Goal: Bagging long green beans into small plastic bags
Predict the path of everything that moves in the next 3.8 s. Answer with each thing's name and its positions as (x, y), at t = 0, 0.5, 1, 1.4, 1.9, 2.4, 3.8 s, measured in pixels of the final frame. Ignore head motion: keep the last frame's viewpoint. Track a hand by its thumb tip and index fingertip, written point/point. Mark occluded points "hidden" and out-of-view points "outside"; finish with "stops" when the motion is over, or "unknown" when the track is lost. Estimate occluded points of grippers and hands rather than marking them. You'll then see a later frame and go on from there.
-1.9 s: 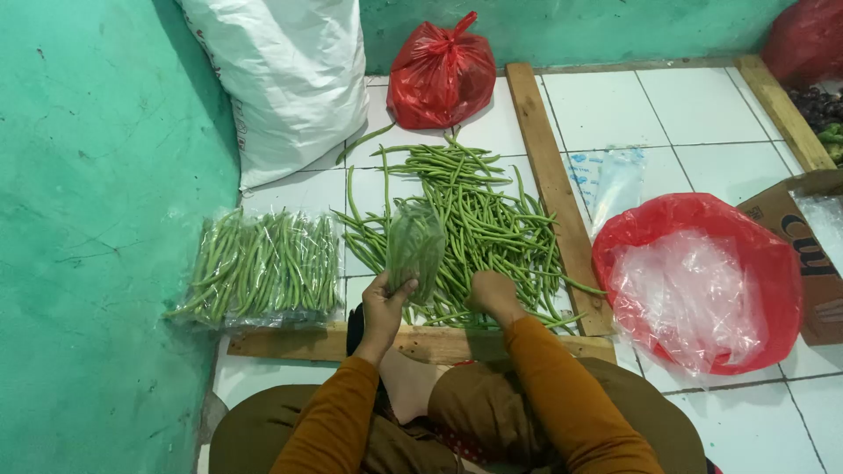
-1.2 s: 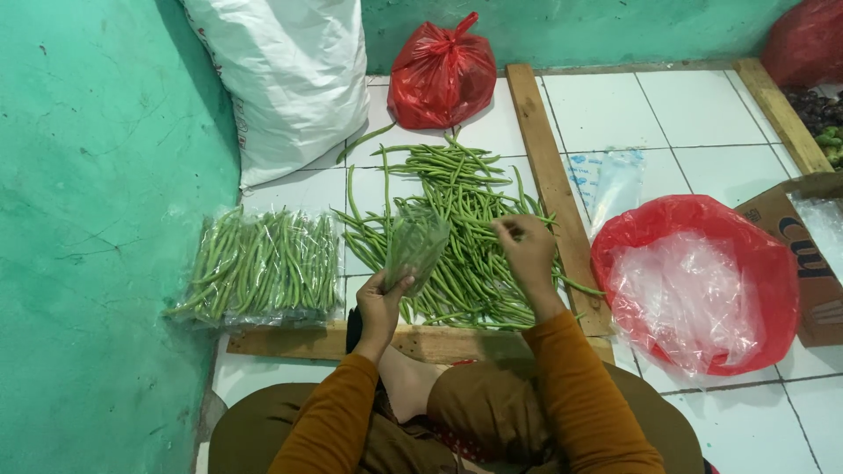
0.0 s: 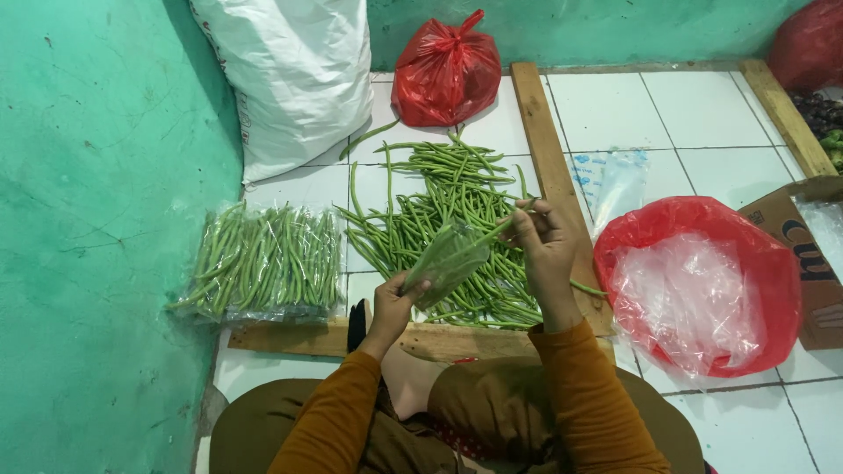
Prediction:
small clear plastic bag of green beans: (445, 265) (445, 272) (424, 254) (430, 256) stops
right hand: (517, 210)/(519, 201) (461, 256)/(465, 252) (449, 261)/(451, 239) (445, 260)/(448, 261) (450, 262)/(446, 254) (439, 265)/(438, 253) (441, 261)/(440, 257)

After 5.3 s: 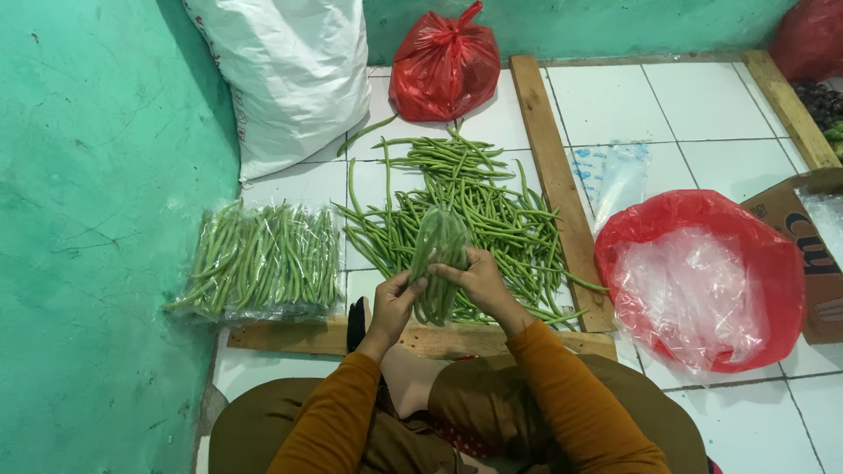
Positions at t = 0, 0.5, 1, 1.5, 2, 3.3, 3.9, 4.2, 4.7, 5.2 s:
small clear plastic bag of green beans: (439, 263) (436, 259) (427, 256) (420, 256) (411, 251) (428, 257) (434, 262) (437, 265) (442, 274) (443, 279)
long green bean: hidden hidden hidden hidden hidden (525, 204) (471, 230) (453, 243) hidden hidden
left hand: (426, 277)/(432, 271) (424, 276)/(426, 271) (418, 274)/(419, 269) (430, 281)/(424, 270) (416, 272)/(410, 265) (417, 271)/(419, 270) (423, 272)/(425, 271) (417, 275)/(422, 271) (429, 279)/(435, 269) (433, 283)/(437, 278)
right hand: (429, 268)/(431, 260) (430, 264)/(431, 250) (442, 259)/(442, 250) (445, 248)/(439, 239) (473, 284)/(476, 278) (568, 197)/(559, 189) (492, 222)/(486, 209) (477, 227)/(475, 207) (472, 228)/(467, 226) (471, 233)/(469, 245)

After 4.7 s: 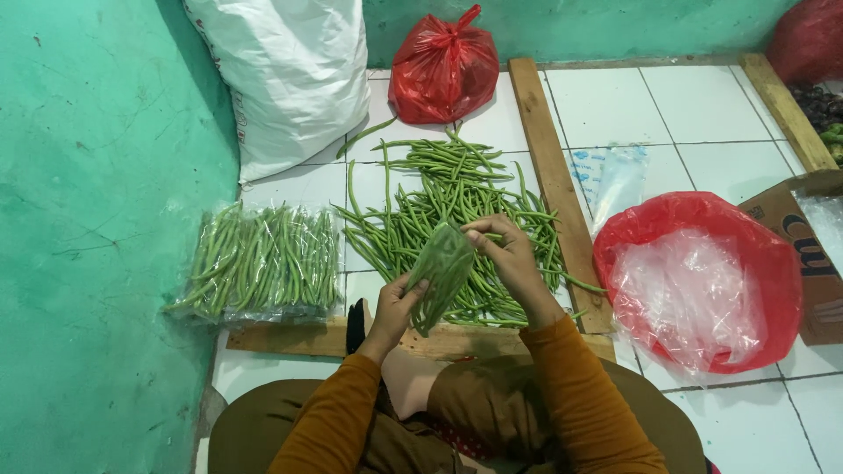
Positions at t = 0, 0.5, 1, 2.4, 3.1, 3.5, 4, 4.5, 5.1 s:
small clear plastic bag of green beans: (441, 275) (443, 280) (442, 272) (289, 261) (294, 255) (279, 260) stops
left hand: (428, 280)/(434, 270) (432, 284)/(436, 279) (425, 285)/(426, 275) (237, 278)/(219, 260) (270, 283)/(252, 261) (363, 292)/(366, 263) (574, 303)/(591, 288) (632, 309)/(613, 299) (604, 295)/(614, 283)
right hand: (471, 230)/(466, 227) (470, 234)/(468, 246) (470, 236)/(476, 253) (256, 259)/(285, 220) (311, 289)/(301, 264) (482, 285)/(481, 261) (639, 291)/(654, 283) (625, 295)/(645, 282) (642, 283)/(657, 280)

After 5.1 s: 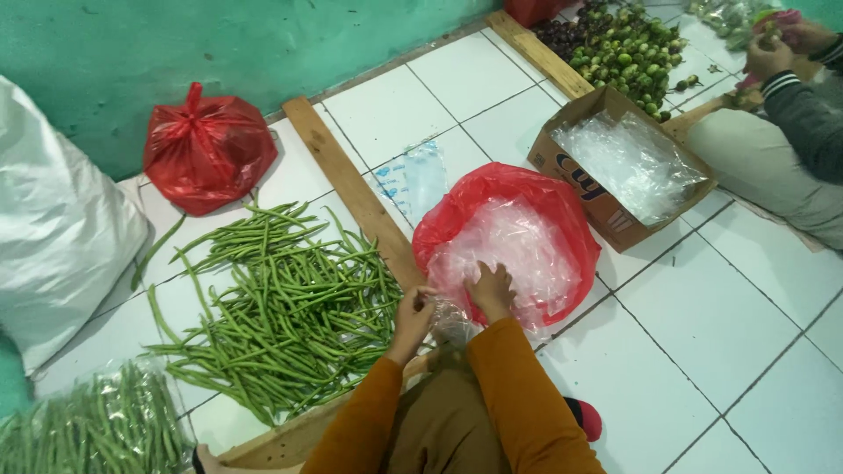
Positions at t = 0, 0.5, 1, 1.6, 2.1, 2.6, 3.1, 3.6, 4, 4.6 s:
small clear plastic bag: (448, 313) (358, 332) (239, 413) (228, 406) (222, 401) (215, 404) (220, 401) (226, 403) (214, 423) (229, 416)
long green bean: hidden hidden hidden hidden hidden (288, 332) (261, 307) (207, 371) (195, 414) hidden
left hand: (433, 307)/(436, 292) (343, 382)/(353, 380) (240, 428)/(186, 399) (200, 413)/(206, 407) (199, 415)/(200, 414) (194, 418)/(195, 416) (195, 413)/(199, 411) (200, 413)/(207, 407) (199, 417)/(221, 400) (204, 414)/(216, 395)
right hand: (464, 276)/(479, 263) (358, 296)/(367, 270) (232, 396)/(218, 352) (299, 346)/(307, 335) (339, 344)/(345, 343) (288, 329)/(294, 325) (299, 284)/(296, 278) (234, 347)/(228, 339) (210, 385)/(197, 375) (241, 385)/(237, 382)

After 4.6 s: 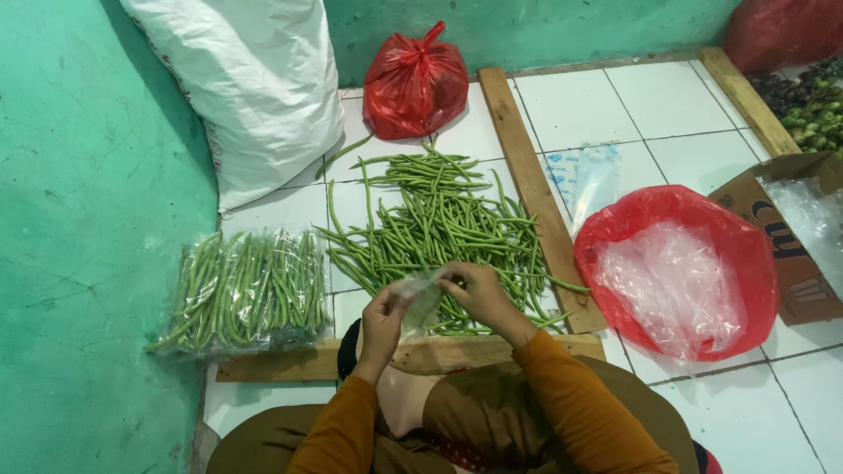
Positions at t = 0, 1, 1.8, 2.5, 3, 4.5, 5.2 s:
small clear plastic bag: (420, 302) (406, 280) (406, 277) (410, 281) (431, 292) (424, 281) (397, 273)
long green bean: hidden hidden (484, 247) (496, 235) (460, 264) hidden hidden
left hand: (406, 290)/(411, 281) (413, 299)/(408, 290) (409, 300)/(404, 290) (413, 300)/(407, 289) (425, 301)/(424, 296) (434, 308)/(425, 299) (406, 295)/(401, 285)
right hand: (438, 281)/(435, 276) (478, 297)/(484, 303) (482, 254)/(483, 245) (538, 214)/(529, 213) (477, 244)/(473, 240) (453, 255)/(448, 241) (445, 300)/(439, 296)

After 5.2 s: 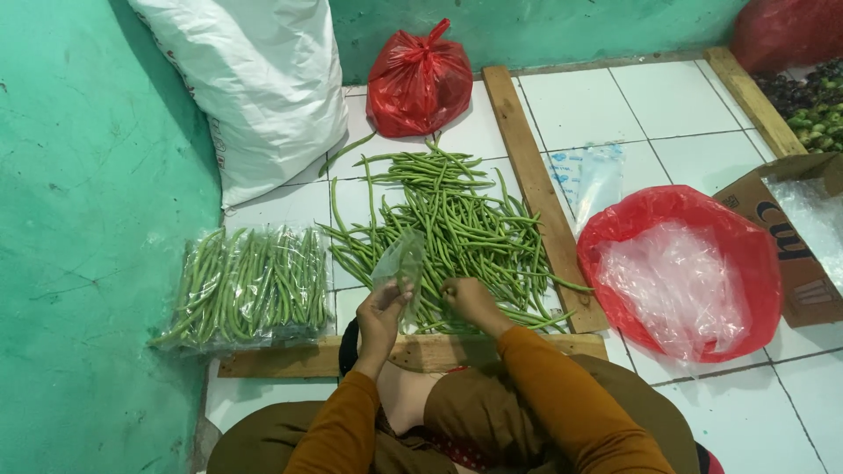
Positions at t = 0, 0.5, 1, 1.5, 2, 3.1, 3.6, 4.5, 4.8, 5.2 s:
small clear plastic bag: (400, 270) (402, 268) (404, 268) (410, 270) (424, 275) (432, 291) (433, 298) (407, 267) (381, 261) (375, 256)
long green bean: hidden hidden (460, 244) (482, 234) (482, 223) (437, 291) hidden hidden hidden hidden
left hand: (409, 292)/(404, 282) (412, 294)/(405, 282) (401, 285)/(397, 278) (406, 286)/(403, 279) (419, 294)/(416, 286) (414, 289)/(429, 283) (431, 295)/(435, 282) (425, 294)/(416, 278) (402, 286)/(390, 272) (396, 284)/(386, 276)
right hand: (448, 298)/(441, 294) (442, 300)/(440, 287) (477, 247)/(475, 236) (557, 207)/(557, 203) (554, 209)/(557, 206) (450, 257)/(452, 258) (445, 272)/(441, 256) (447, 254)/(446, 237) (452, 279)/(452, 268) (452, 311)/(450, 292)

